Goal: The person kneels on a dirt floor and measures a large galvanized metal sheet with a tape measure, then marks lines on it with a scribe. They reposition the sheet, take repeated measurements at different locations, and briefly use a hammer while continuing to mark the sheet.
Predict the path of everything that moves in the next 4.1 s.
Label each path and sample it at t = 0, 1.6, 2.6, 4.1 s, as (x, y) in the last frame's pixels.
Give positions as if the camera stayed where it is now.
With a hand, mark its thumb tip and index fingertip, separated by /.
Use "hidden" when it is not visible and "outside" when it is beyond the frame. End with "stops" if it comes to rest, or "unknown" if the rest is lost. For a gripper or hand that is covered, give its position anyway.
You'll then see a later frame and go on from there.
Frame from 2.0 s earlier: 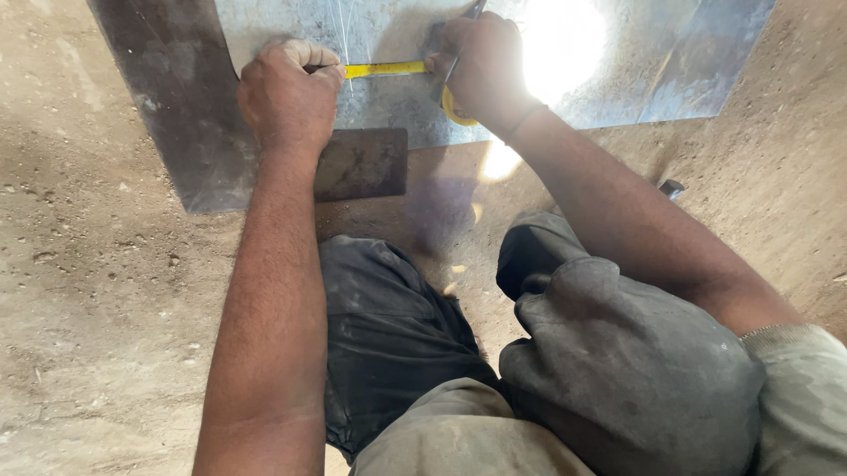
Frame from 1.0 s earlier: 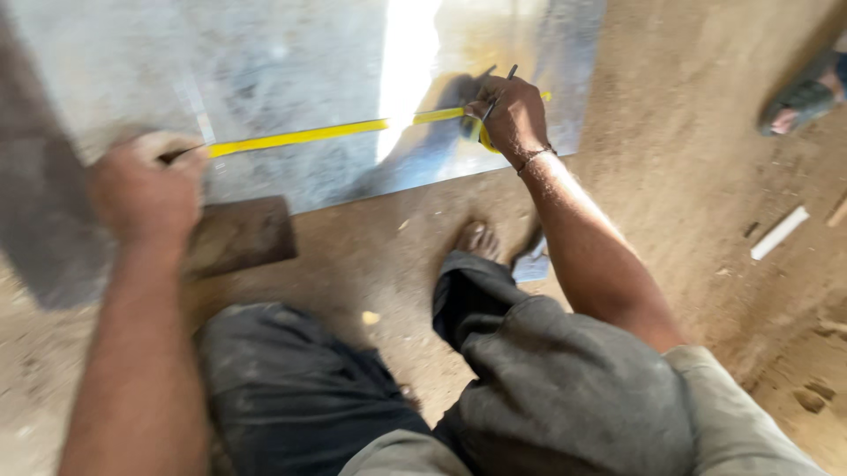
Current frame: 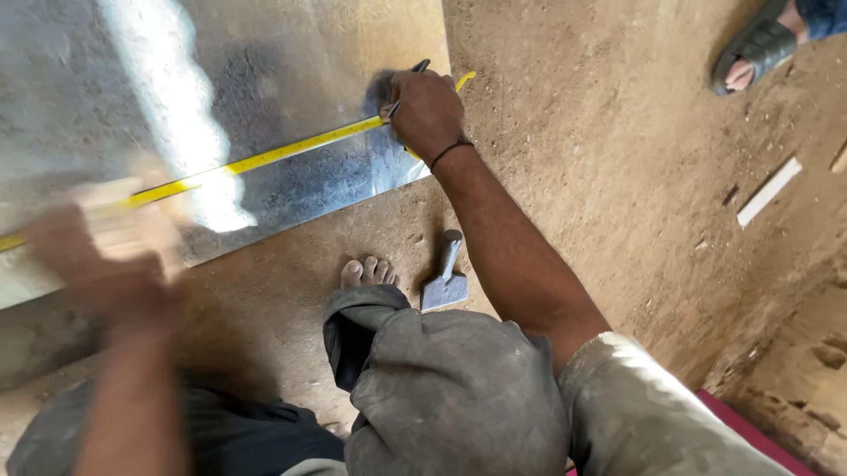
right hand: (383, 105)/(397, 105) (419, 92)/(425, 91) (383, 123)/(382, 122) (375, 94)/(371, 86)

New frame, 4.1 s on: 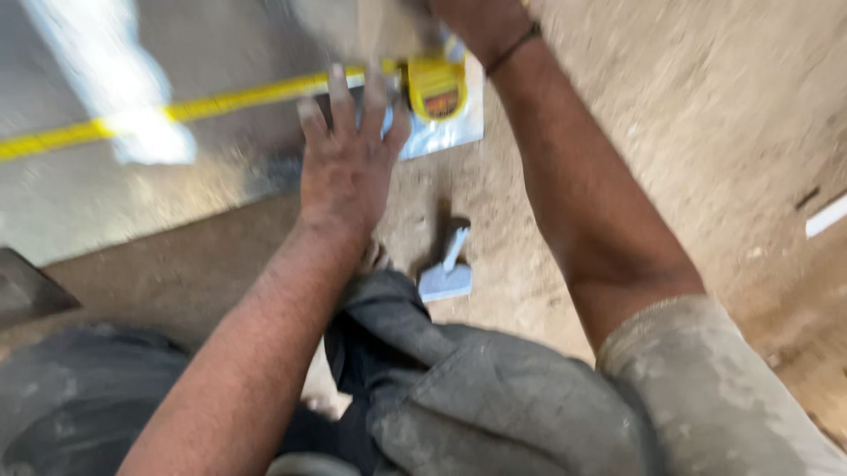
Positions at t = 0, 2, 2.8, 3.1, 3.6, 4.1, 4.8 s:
yellow tape measure: (435, 87) (437, 89) (497, 88) (536, 68) (541, 54) (533, 49) (577, 79)
thin metal scribe: hidden hidden (486, 92) (534, 50) (534, 37) (526, 34) (486, 43)
left hand: (371, 147)/(396, 98) (371, 156)/(401, 100) (307, 99)/(310, 85) (367, 82)/(367, 75) (360, 78)/(359, 78) (359, 78)/(359, 78) unknown
right hand: (383, 25)/(379, 12) outside (463, 70)/(475, 76) (494, 58)/(514, 61) (501, 48)/(520, 45) (485, 49)/(515, 46) (553, 57)/(576, 53)

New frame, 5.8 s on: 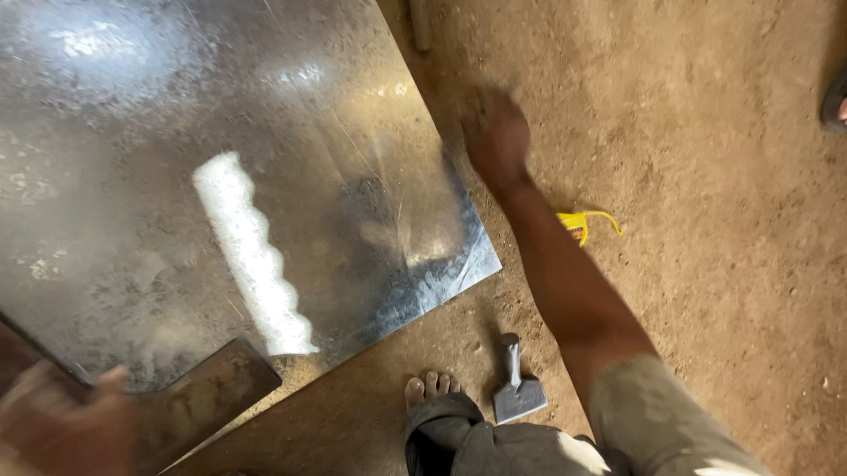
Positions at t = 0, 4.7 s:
dark L-shaped steel square: (165, 410) (316, 426)
wooden-handled hammer: (420, 22) (548, 328)
left hand: (130, 338)/(83, 320) (413, 291)/(380, 229)
right hand: (471, 106)/(474, 90) (517, 352)/(499, 372)

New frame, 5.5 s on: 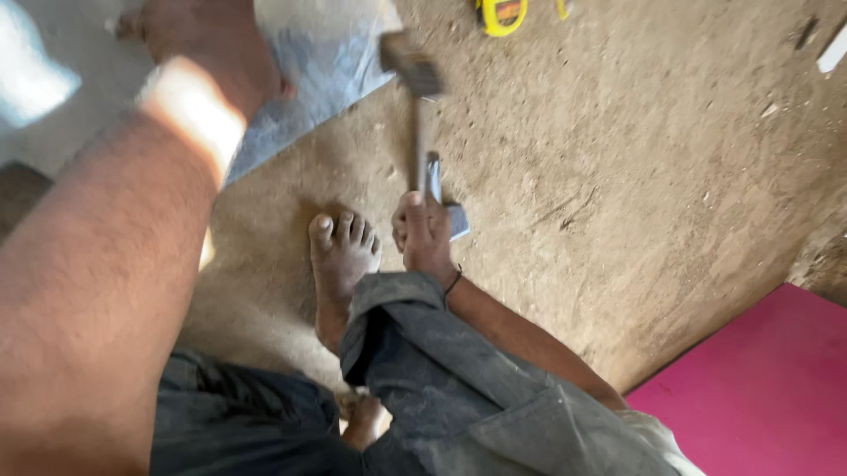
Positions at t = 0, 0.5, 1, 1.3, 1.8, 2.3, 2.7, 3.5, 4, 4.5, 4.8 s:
thin metal scribe: hidden hidden hidden hidden hidden hidden hidden outside outside outside (263, 12)
dark L-shaped steel square: (19, 192) (19, 192) (19, 192) (19, 192) (19, 192) (19, 192) outside outside hidden outside outside
wooden-handled hammer: (420, 119) (408, 108) (470, 100) (451, 111) (425, 112) (373, 82) (483, 49) (469, 56) (459, 61) stops
right hand: (410, 196)/(399, 213) (417, 181)/(404, 205) (430, 152)/(412, 170) (420, 165)/(408, 185) (410, 184)/(397, 203) (395, 154)/(386, 162) (480, 115)/(489, 111) outside outside outside (248, 33)/(271, 21)

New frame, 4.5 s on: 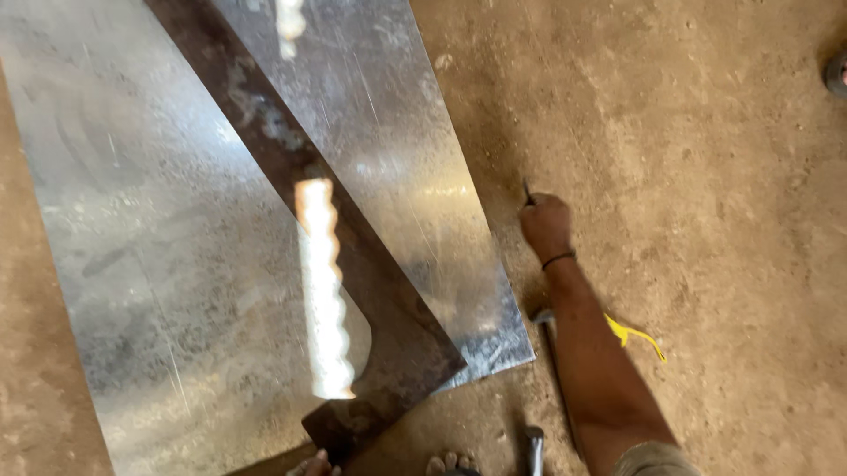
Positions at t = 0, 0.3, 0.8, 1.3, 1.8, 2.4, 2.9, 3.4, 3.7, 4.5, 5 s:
thin metal scribe: (528, 196) (441, 317) (453, 329) (460, 371) (479, 380) (489, 383) (483, 401) (495, 402) (488, 397) (490, 391) (489, 386)
dark L-shaped steel square: (342, 251) (352, 271) (357, 297) (389, 280) (414, 299) (416, 314) (416, 322) (419, 318) (438, 321) (419, 329) (423, 327)
right hand: (524, 202)/(523, 209) (430, 327)/(444, 321) (436, 342)/(448, 341) (447, 384)/(457, 384) (462, 385)/(463, 385) (473, 389)/(469, 385) (471, 394)/(465, 390) (493, 382)/(481, 381) (480, 385)/(474, 386) (473, 381)/(480, 384) (471, 383)/(474, 386)

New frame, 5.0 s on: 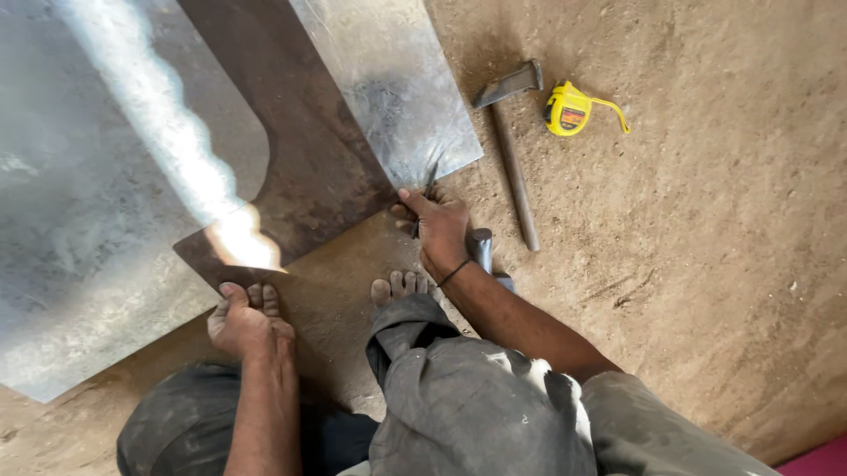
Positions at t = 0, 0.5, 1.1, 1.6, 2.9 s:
thin metal scribe: (426, 192) (427, 197) (407, 205) (409, 205) (415, 203)
right hand: (405, 192)/(409, 195) (406, 197)/(409, 197) (384, 208)/(387, 214) (385, 205)/(387, 214) (395, 200)/(390, 212)

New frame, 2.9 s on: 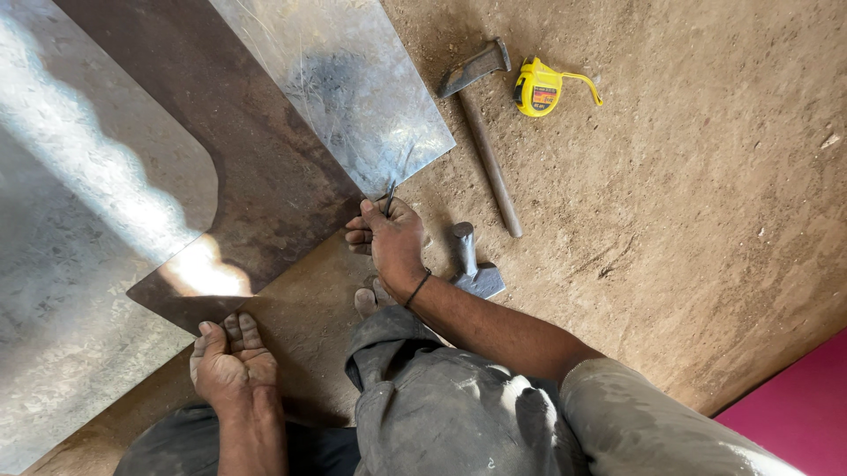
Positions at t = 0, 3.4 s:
dark L-shaped steel square: (249, 139) (181, 51)
left hand: (205, 323)/(208, 331) (215, 306)/(227, 306)

